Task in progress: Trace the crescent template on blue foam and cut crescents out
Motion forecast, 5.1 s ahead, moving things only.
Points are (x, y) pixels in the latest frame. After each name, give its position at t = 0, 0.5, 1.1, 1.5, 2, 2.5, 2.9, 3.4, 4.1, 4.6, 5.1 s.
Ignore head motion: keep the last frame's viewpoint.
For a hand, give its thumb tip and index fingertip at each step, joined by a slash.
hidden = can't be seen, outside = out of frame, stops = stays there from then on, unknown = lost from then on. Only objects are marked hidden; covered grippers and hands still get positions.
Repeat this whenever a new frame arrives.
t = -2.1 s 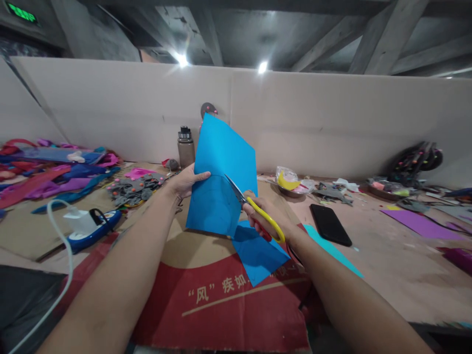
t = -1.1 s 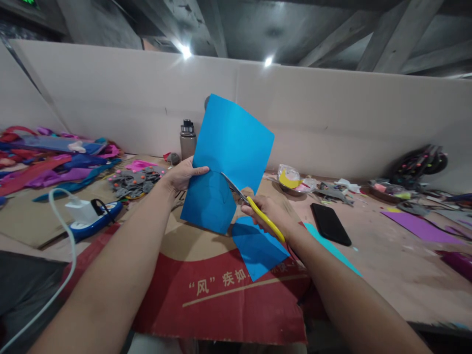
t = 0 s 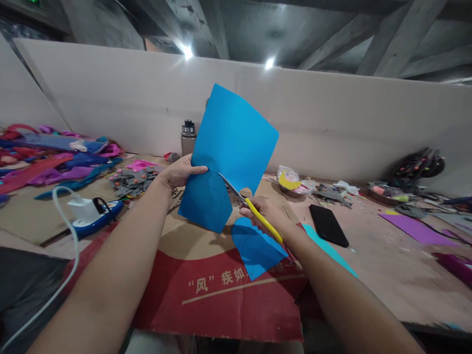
scissors with yellow and red handles: (249, 205) (257, 198) (272, 191) (267, 192) (268, 193) (270, 193) (268, 193) (268, 194) (273, 193) (259, 197) (259, 198)
large blue foam sheet: (229, 154) (237, 151) (262, 149) (251, 155) (253, 157) (257, 155) (255, 156) (255, 156) (266, 151) (251, 153) (250, 156)
left hand: (209, 169)/(213, 157) (213, 150)/(220, 143) (242, 161)/(234, 146) (233, 161)/(229, 149) (234, 165)/(233, 154) (234, 167)/(231, 155) (232, 166)/(230, 154) (231, 165)/(230, 155) (272, 201)/(267, 178) (236, 167)/(239, 162) (236, 167)/(235, 156)
right hand: (238, 211)/(244, 216) (245, 196)/(250, 206) (267, 178)/(260, 189) (264, 183)/(259, 191) (270, 181)/(257, 193) (270, 179)/(259, 191) (267, 180)/(259, 194) (267, 180)/(258, 194) (277, 177)/(262, 193) (256, 183)/(249, 196) (262, 183)/(251, 202)

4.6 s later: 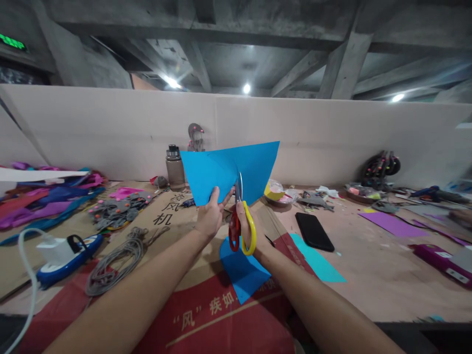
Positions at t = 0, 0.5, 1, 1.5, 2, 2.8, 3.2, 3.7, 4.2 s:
scissors with yellow and red handles: (241, 213) (241, 215) (243, 215) (243, 214) (241, 213) (237, 216) (232, 218) stops
large blue foam sheet: (231, 172) (230, 175) (230, 175) (231, 173) (228, 172) (229, 172) (225, 171) (222, 170) (220, 168)
left hand: (218, 186)/(221, 181) (218, 186)/(216, 176) (220, 186)/(218, 174) (218, 184)/(215, 175) (215, 181)/(212, 173) (215, 179)/(212, 169) (207, 176)/(204, 166) (204, 175)/(203, 166) (205, 174)/(198, 164)
right hand: (235, 201)/(232, 213) (241, 200)/(234, 219) (241, 199)/(233, 213) (239, 199)/(235, 214) (235, 202)/(230, 214) (230, 205)/(225, 214) (218, 218)/(223, 222) (216, 220)/(220, 222) (221, 211)/(222, 219)

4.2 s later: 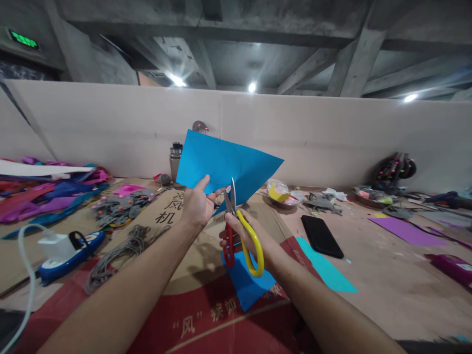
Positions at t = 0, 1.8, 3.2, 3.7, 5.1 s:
scissors with yellow and red handles: (237, 220) (239, 225) (243, 227) (265, 215) (244, 221)
large blue foam sheet: (224, 167) (236, 185) (200, 198) (195, 203) (197, 205)
left hand: (209, 173)/(202, 162) (204, 189)/(202, 181) (207, 180)/(202, 179) (195, 182)/(194, 177) (197, 189)/(200, 177)
right hand: (225, 212)/(225, 220) (238, 239)/(240, 222) (251, 234)/(244, 225) (260, 220)/(261, 218) (238, 223)/(244, 234)

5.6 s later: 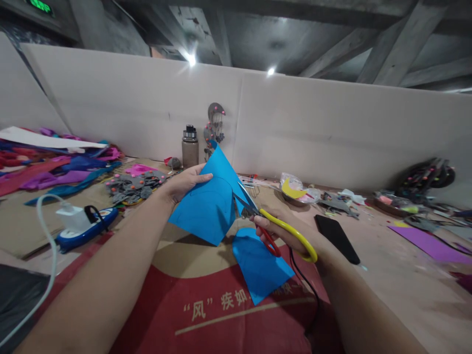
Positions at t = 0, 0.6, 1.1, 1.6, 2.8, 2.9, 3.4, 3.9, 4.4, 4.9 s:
scissors with yellow and red handles: (261, 215) (261, 216) (260, 217) (260, 218) (256, 213) (254, 212) (252, 211) (250, 210) (249, 212) (250, 215)
large blue foam sheet: (213, 199) (217, 195) (217, 197) (216, 197) (220, 200) (220, 200) (220, 207) (222, 205) (220, 207) (219, 209)
left hand: (216, 176)/(220, 170) (215, 177)/(219, 173) (215, 179)/(218, 174) (214, 179)/(217, 174) (217, 183)/(221, 177) (217, 184)/(222, 177) (219, 189)/(227, 180) (220, 191)/(230, 182) (217, 193)/(228, 183) (216, 195)/(228, 186)

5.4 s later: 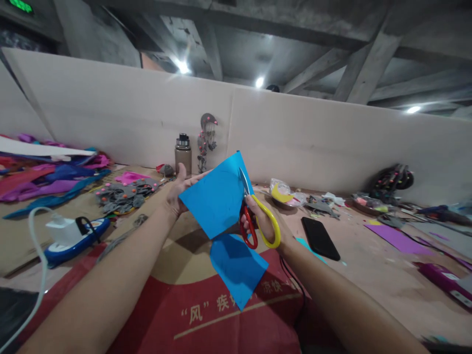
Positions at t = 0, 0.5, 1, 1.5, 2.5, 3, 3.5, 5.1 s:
large blue foam sheet: (220, 195) (239, 179) (261, 180) (275, 186) (278, 188) (280, 191) (277, 190) (324, 254)
left hand: (190, 164)/(213, 173) (218, 178)/(215, 170) (218, 179)/(215, 170) (216, 179)/(215, 171) (212, 179)/(211, 174) (212, 181)/(213, 176) (211, 181)/(211, 175) (282, 248)/(270, 238)
right hand: (247, 192)/(246, 211) (249, 185)/(252, 201) (253, 192)/(251, 204) (251, 195)/(250, 207) (248, 198)/(248, 211) unknown

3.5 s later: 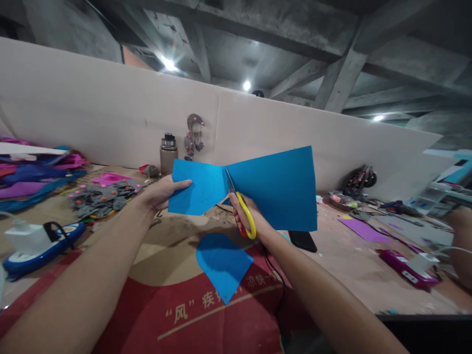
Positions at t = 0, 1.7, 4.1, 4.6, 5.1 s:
scissors with yellow and red handles: (238, 201) hidden (283, 188) (269, 191) (255, 193)
large blue foam sheet: (260, 189) (302, 247) (254, 163) (195, 159) (206, 179)
left hand: (197, 182)/(197, 175) (266, 244)/(255, 235) (229, 177)/(238, 185) (175, 163)/(177, 158) (187, 176)/(187, 166)

